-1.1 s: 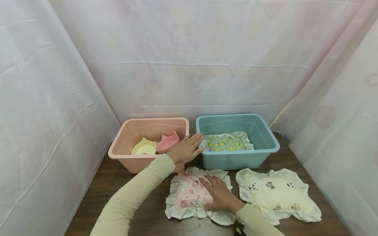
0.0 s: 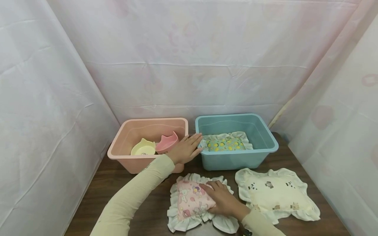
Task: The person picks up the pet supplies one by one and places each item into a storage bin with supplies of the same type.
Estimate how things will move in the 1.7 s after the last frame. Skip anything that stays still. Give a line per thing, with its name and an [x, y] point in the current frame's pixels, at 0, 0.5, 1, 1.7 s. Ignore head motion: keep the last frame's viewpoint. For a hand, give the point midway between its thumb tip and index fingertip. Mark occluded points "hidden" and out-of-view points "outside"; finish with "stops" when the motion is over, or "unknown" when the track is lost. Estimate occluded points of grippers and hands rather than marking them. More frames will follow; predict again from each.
pink patterned pillow with white ruffles: [203, 200] [209, 204] [219, 201] [235, 192]
right hand: [202, 200] [208, 204] [220, 202] [239, 195]

